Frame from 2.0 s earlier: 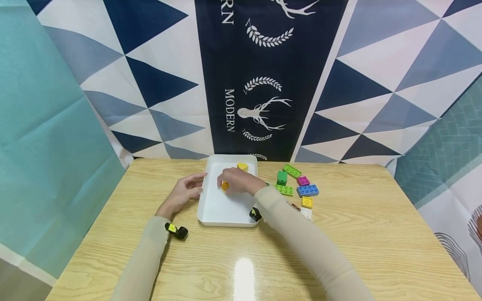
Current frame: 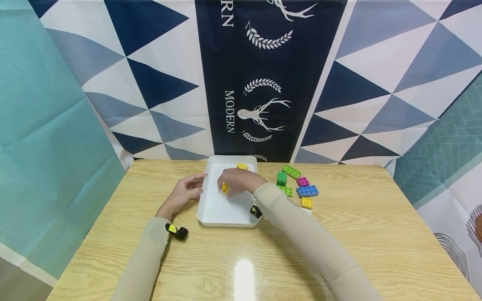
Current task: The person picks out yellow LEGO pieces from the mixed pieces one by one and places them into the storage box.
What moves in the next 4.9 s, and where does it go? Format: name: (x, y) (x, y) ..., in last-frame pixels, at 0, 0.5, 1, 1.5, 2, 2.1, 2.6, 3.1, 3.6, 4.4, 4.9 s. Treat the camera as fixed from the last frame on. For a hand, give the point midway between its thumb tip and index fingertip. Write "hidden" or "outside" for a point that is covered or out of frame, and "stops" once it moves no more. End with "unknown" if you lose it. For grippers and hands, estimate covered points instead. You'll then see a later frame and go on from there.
right hand: (232, 194) (233, 191) (235, 190) (236, 193) (241, 195) (242, 195) (249, 195) (259, 194) (268, 193) (281, 194) (292, 195)

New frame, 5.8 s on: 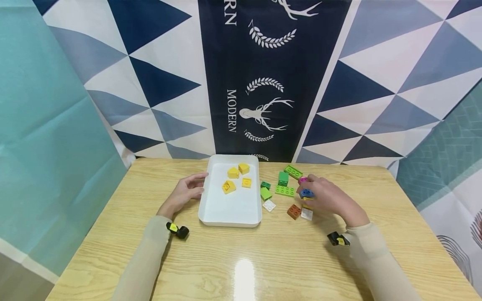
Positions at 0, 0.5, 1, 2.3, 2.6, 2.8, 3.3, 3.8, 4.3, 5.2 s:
yellow square LEGO piece: (307, 204) (307, 204) (307, 200) (305, 200) (306, 200) (306, 200) (305, 200) (307, 194) (306, 186) (304, 186)
right hand: (308, 200) (309, 204) (309, 205) (308, 206) (309, 208) (310, 208) (310, 208) (309, 200) (308, 189) (307, 188)

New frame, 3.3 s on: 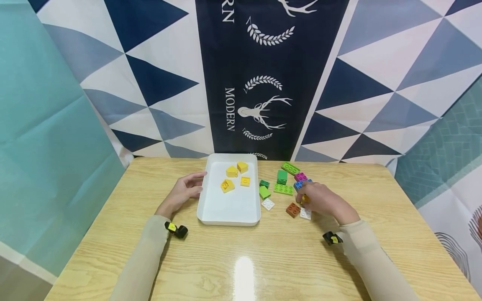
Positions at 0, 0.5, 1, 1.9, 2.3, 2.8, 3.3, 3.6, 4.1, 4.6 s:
yellow square LEGO piece: (304, 198) (306, 192) (305, 185) (303, 185) (301, 183) (300, 178) (296, 181) (294, 182) (287, 181) (278, 182)
right hand: (308, 206) (308, 199) (307, 187) (306, 187) (303, 185) (303, 181) (299, 184) (297, 185) (290, 184) (281, 187)

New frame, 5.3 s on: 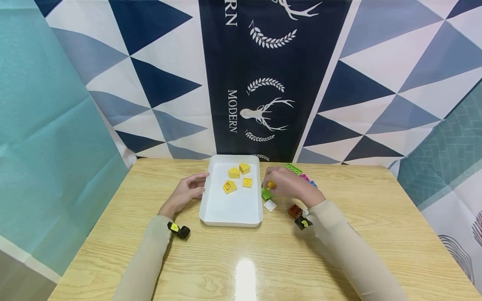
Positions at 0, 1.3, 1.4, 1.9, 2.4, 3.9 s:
yellow square LEGO piece: (271, 185) (247, 184) (246, 184) (242, 185) (241, 191) (240, 195)
right hand: (276, 190) (253, 191) (251, 191) (248, 193) (251, 197) (251, 199)

